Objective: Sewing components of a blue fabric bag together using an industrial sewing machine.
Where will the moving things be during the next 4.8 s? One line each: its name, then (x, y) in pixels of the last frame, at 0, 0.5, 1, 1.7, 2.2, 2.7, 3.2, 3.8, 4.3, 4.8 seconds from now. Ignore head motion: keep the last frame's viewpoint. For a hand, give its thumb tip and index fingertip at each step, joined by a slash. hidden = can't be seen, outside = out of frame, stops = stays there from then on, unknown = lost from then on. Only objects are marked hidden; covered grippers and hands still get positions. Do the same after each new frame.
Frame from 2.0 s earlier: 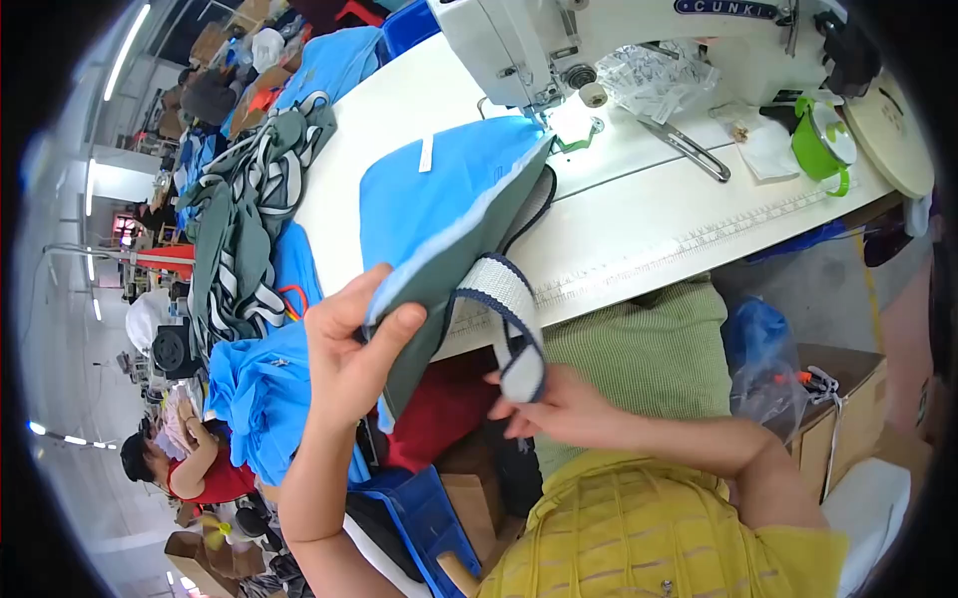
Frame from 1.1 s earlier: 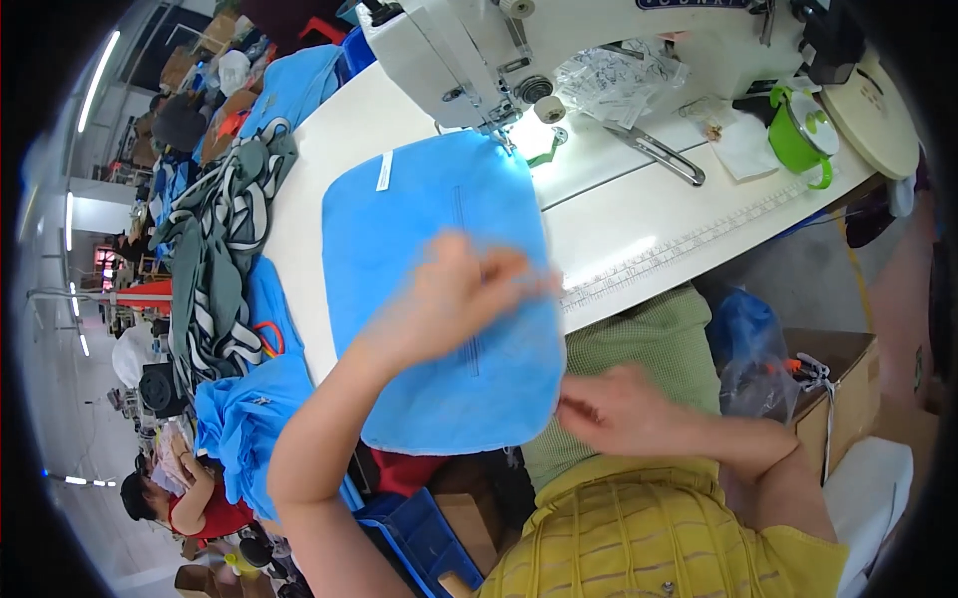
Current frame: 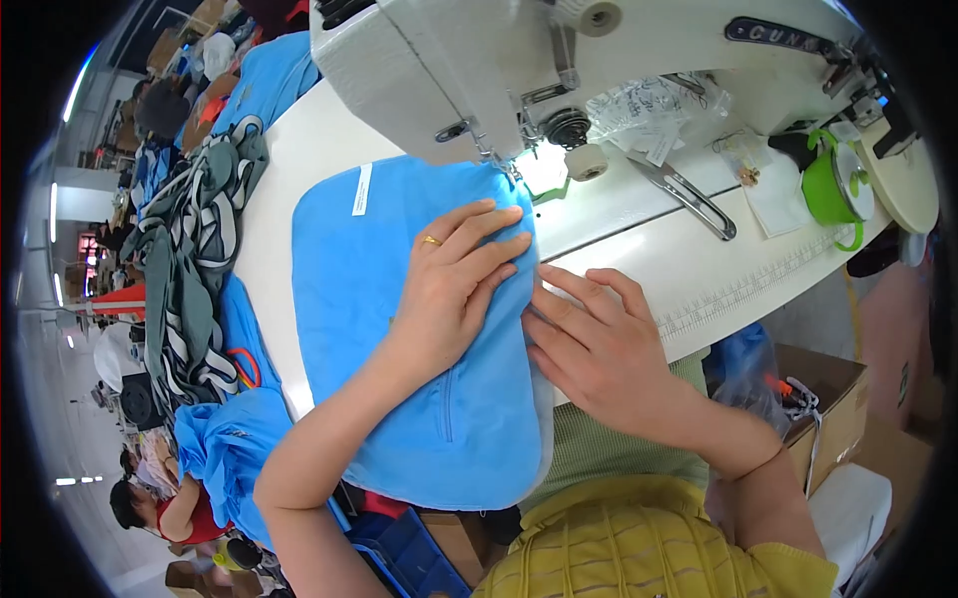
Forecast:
layered blue bag panel with zipper and logo patch: (419, 326) (432, 321) (433, 318) (430, 298) (421, 298) (422, 287) (411, 267) (406, 270) (398, 263) (392, 255)
left hand: (505, 268)/(520, 239) (507, 247)/(526, 214) (509, 260)/(520, 228) (509, 237)/(528, 203) (511, 253)/(516, 243) (524, 276)/(545, 245) (514, 241)/(540, 222) (518, 278)/(534, 251) (542, 268)/(546, 241) (510, 242)/(506, 240)
right hand: (542, 353)/(533, 317) (564, 319)/(550, 288) (572, 345)/(551, 308) (575, 327)/(556, 289) (584, 355)/(556, 326) (598, 351)/(571, 325) (590, 313)/(559, 282) (587, 323)/(552, 299) (603, 291)/(575, 282) (599, 255)/(562, 241)

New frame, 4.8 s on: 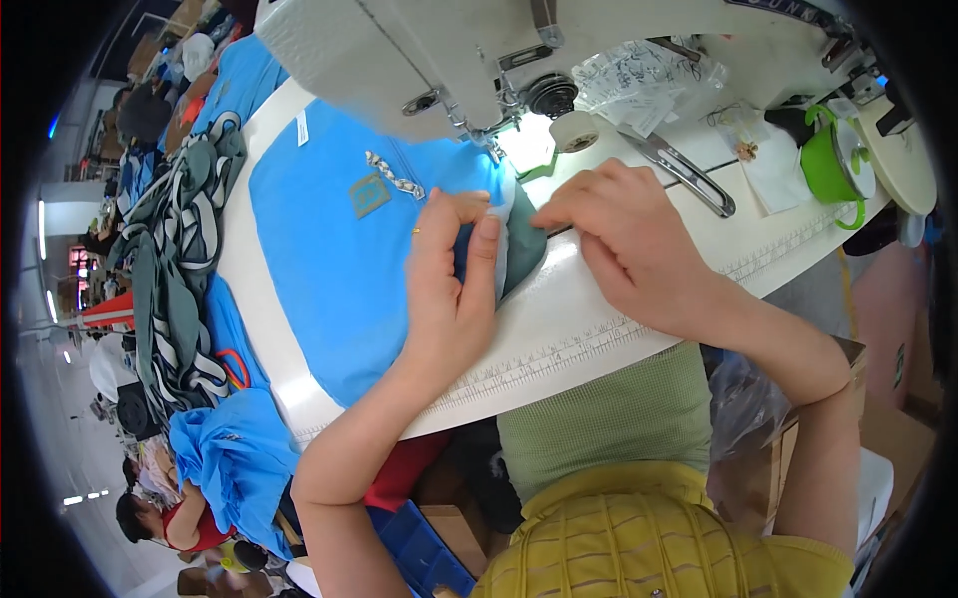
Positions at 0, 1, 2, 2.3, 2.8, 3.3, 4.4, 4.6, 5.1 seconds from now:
layered blue bag panel with zipper and logo patch: (374, 244) (381, 243) (367, 209) (358, 207) (354, 209) (348, 229) (399, 290) (406, 293) (402, 283)
left hand: (497, 224)/(494, 223) (520, 256)/(531, 224) (506, 213)/(508, 187) (506, 218)/(509, 191) (497, 207)/(504, 177) (493, 217)/(513, 190) (497, 218)/(494, 178) (499, 217)/(492, 174) (475, 180)/(457, 152)
right hand: (593, 236)/(553, 221) (587, 253)/(562, 239) (590, 251)/(576, 243) (590, 251)/(576, 242) (595, 249)/(576, 245) (585, 250)/(576, 243) (570, 263)/(547, 252) (573, 252)/(550, 242) (576, 253)/(563, 256)

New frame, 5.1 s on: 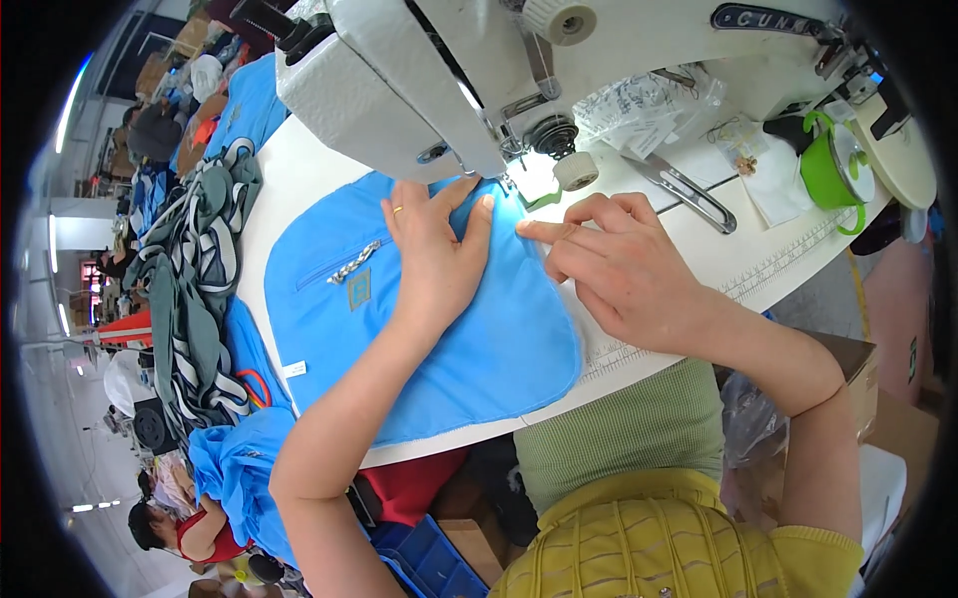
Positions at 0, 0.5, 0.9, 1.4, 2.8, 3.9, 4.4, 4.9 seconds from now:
layered blue bag panel with zipper and logo patch: (419, 306) (397, 305) (395, 364) (395, 362) (349, 209) hidden hidden hidden
dark green fabric panel with strap handle: hidden hidden (170, 345) (170, 345) (170, 345) (170, 345) (157, 346) (188, 314)
left hand: (486, 205)/(468, 178) (460, 213)/(452, 182) (489, 317)/(478, 253) (275, 266)/(264, 251) (463, 251)/(455, 226) (187, 334)/(175, 336) (195, 348)/(195, 357) (189, 372)/(183, 370)
right hand: (584, 274)/(572, 278) (585, 278)/(570, 277) (560, 310)/(519, 289) (561, 309)/(518, 295) (579, 302)/(534, 276) (588, 291)/(546, 268) (584, 290)/(547, 270) (576, 310)/(541, 287)

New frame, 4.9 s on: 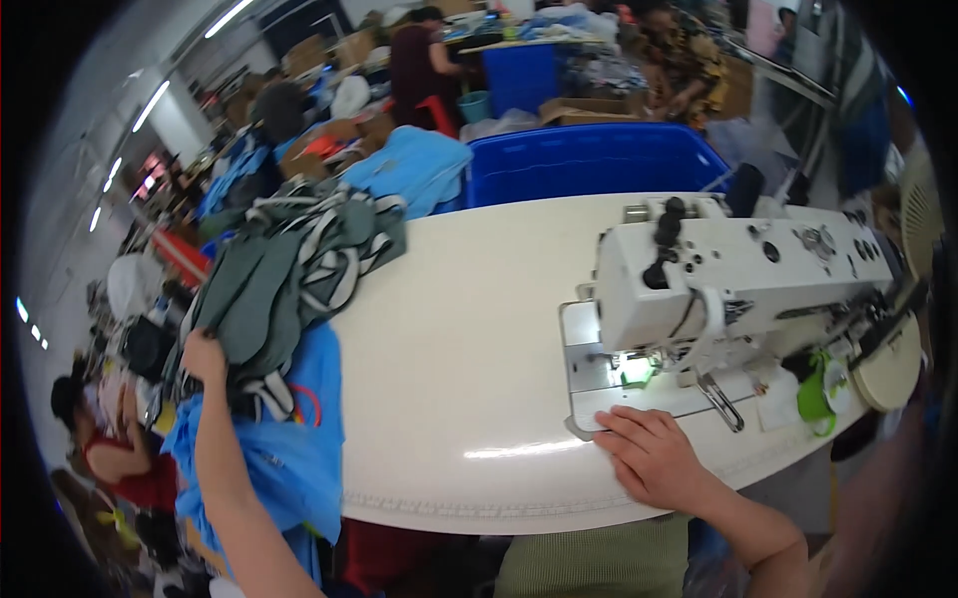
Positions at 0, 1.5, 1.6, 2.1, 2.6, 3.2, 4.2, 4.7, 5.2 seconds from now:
dark green fabric panel with strap handle: (247, 292) (457, 435) (444, 438) (436, 445) stops
white padding sheet: outside outside outside outside outside outside (428, 504) (423, 533) (474, 569)
left hand: (208, 336)/(202, 329) (476, 418)/(468, 386) (472, 432)/(474, 406) (249, 586)/(245, 590) outside outside (528, 490)/(548, 476) (516, 524)/(525, 495) (419, 555)/(416, 527)
right hand: (618, 462)/(603, 439) (582, 493)/(564, 472) (564, 457)/(546, 423) (556, 461)/(543, 428) (515, 488)/(498, 463) outside (573, 437)/(570, 396) (465, 455)/(454, 435) (548, 429)/(547, 377)

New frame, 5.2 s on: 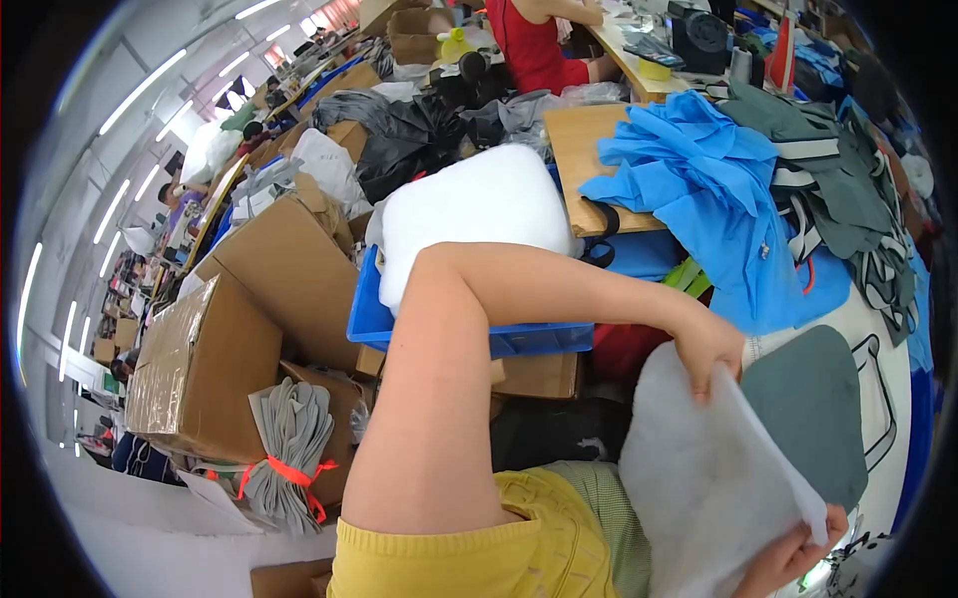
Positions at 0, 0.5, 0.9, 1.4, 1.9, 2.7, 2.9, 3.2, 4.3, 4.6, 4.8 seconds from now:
white padding sheet: (707, 478) (773, 421) (755, 445) (763, 447) (748, 457) (749, 454) (767, 461) (777, 466) (763, 444) (753, 449) (755, 451)
left hand: (691, 412)/(711, 401) (806, 326)/(803, 316) (791, 347)/(784, 335) (788, 331)/(781, 322) (785, 334)/(776, 322) (781, 333)/(771, 317) (781, 324)/(774, 311) (784, 323)/(778, 314) (786, 309)/(781, 310) (786, 325)/(778, 315) (787, 328)/(779, 316)
right hand: (811, 512)/(836, 500) (837, 494)/(847, 485) (778, 522)/(779, 513) (802, 523)/(796, 527) (787, 535)/(787, 519) (744, 538)/(728, 520) (748, 556)/(743, 544) (793, 530)/(799, 528) (787, 518)/(806, 514) (773, 537)/(796, 526) (772, 544)/(786, 533)

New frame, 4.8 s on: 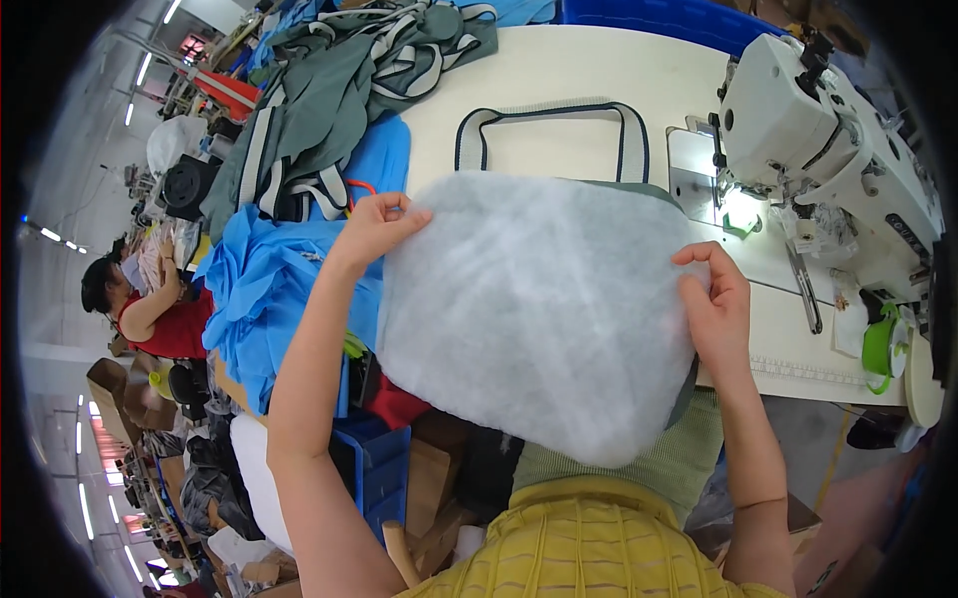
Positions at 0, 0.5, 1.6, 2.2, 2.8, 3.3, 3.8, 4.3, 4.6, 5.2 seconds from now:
loose blue fabric panel with zipper: (274, 289) (274, 289) (274, 289) (274, 289) (274, 289) (274, 289) (274, 289) (274, 289) (274, 289) (245, 269)
left hand: (429, 218)/(416, 223) (412, 241)/(398, 236) (410, 211)/(429, 180) (615, 249)/(618, 189) (618, 239)/(626, 200) (627, 237)/(630, 194) (605, 233)/(612, 181) (543, 223)/(538, 174) (417, 224)/(394, 192) (150, 259)/(152, 250)
right hand: (682, 283)/(676, 261) (681, 263)/(673, 242) (664, 233)/(655, 211) (651, 336)/(654, 283) (658, 365)/(654, 341) (665, 347)/(675, 307) (644, 272)/(652, 214) (667, 267)/(663, 212) (674, 254)/(665, 204) unknown

